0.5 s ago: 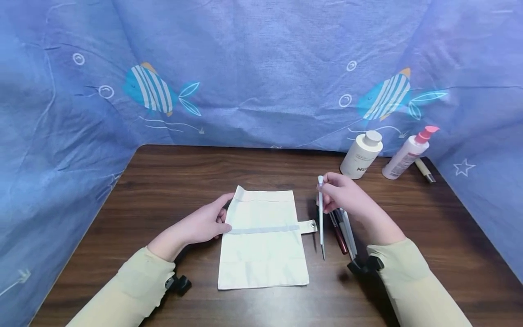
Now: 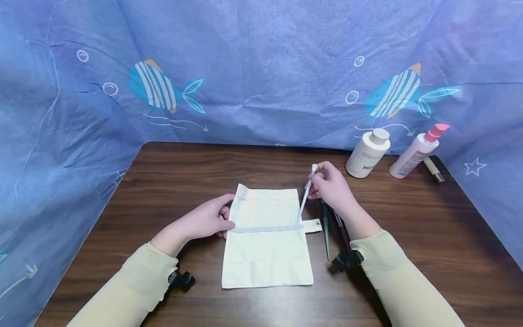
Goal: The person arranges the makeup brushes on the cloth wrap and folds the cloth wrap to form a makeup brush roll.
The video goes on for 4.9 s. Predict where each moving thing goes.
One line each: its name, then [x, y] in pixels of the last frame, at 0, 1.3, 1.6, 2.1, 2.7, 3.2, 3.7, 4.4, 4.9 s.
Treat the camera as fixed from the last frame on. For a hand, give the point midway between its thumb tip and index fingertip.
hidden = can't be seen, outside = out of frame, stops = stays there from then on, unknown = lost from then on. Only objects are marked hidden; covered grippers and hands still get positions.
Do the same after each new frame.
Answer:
thin white brush with pale bristles: [306, 194] [299, 230] [301, 237] stops
thin white brush with dark bristles: [355, 227] [355, 227] [355, 227] [355, 227] [362, 225] [369, 225] [350, 208] [298, 196] [293, 203]
right hand: [311, 175] [297, 211] [302, 206] [349, 206] [359, 215] [361, 214] [347, 196] [301, 185] [292, 194]

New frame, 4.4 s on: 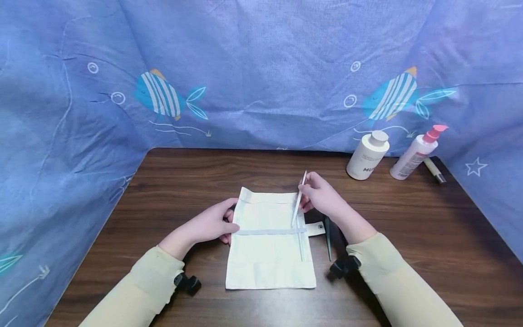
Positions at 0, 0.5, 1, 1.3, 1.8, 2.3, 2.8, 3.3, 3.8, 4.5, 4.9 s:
thin white brush with dark bristles: [299, 198] [294, 205] [293, 208] [293, 212] [292, 216] [292, 233] [292, 231] [293, 241] stops
right hand: [301, 188] [293, 196] [293, 195] [294, 196] [293, 194] [296, 215] [294, 212] [295, 224] [306, 210] [353, 222] [356, 221]

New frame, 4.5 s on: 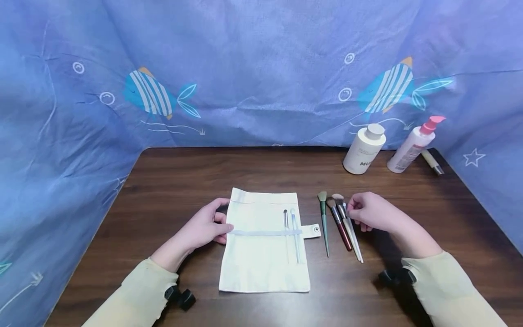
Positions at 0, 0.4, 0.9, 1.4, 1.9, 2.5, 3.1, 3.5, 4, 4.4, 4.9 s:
thin white brush with pale bristles: [353, 233] [358, 231] [362, 230] [350, 218] [311, 206] [282, 202] [279, 212] [279, 220] [279, 232] [279, 237] [280, 239]
right hand: [351, 217] [353, 216] [355, 214] [344, 197] [310, 187] [285, 185] [280, 194] [281, 200] [282, 211] [283, 218] [284, 221]

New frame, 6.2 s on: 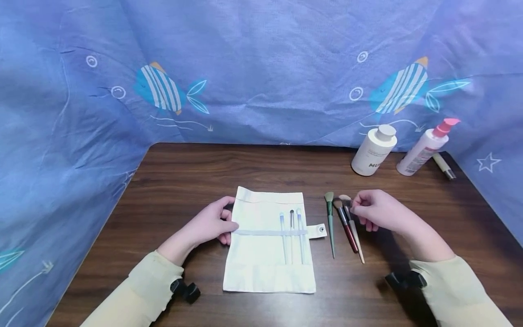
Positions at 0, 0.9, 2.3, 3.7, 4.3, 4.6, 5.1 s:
green makeup brush: [331, 224] [331, 224] [330, 214] [282, 197] [279, 198] [277, 206] [275, 224]
right hand: [354, 213] [343, 215] [329, 206] [283, 186] [280, 188] [278, 193] [281, 211]

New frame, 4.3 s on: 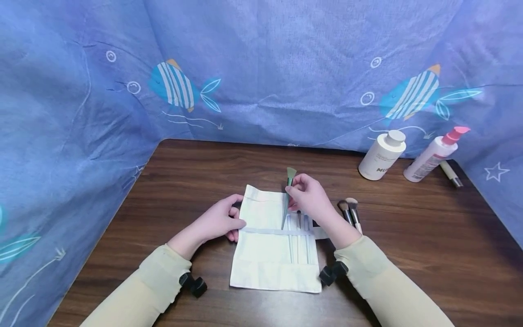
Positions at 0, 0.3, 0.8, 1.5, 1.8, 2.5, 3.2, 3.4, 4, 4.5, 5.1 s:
green makeup brush: [287, 198] [285, 205] [282, 224] [277, 235] stops
right hand: [288, 188] [286, 192] [289, 210] [287, 225] [306, 229] [316, 229] [280, 211] [279, 212] [280, 212] [289, 204] [351, 211]

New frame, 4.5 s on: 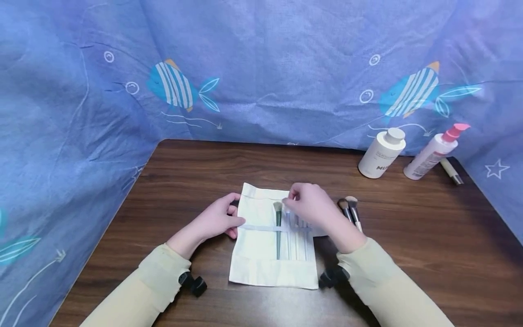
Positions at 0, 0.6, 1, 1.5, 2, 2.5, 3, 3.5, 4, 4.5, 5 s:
dark red makeup brush: [351, 223] [351, 223] [350, 226] [338, 220] [305, 196] [277, 197] [269, 207] [266, 214] [264, 227] [264, 232] [264, 232]
right hand: [289, 203] [351, 209] [347, 219] [336, 212] [306, 189] [280, 187] [271, 194] [270, 201] [270, 211] [271, 206] [334, 199]

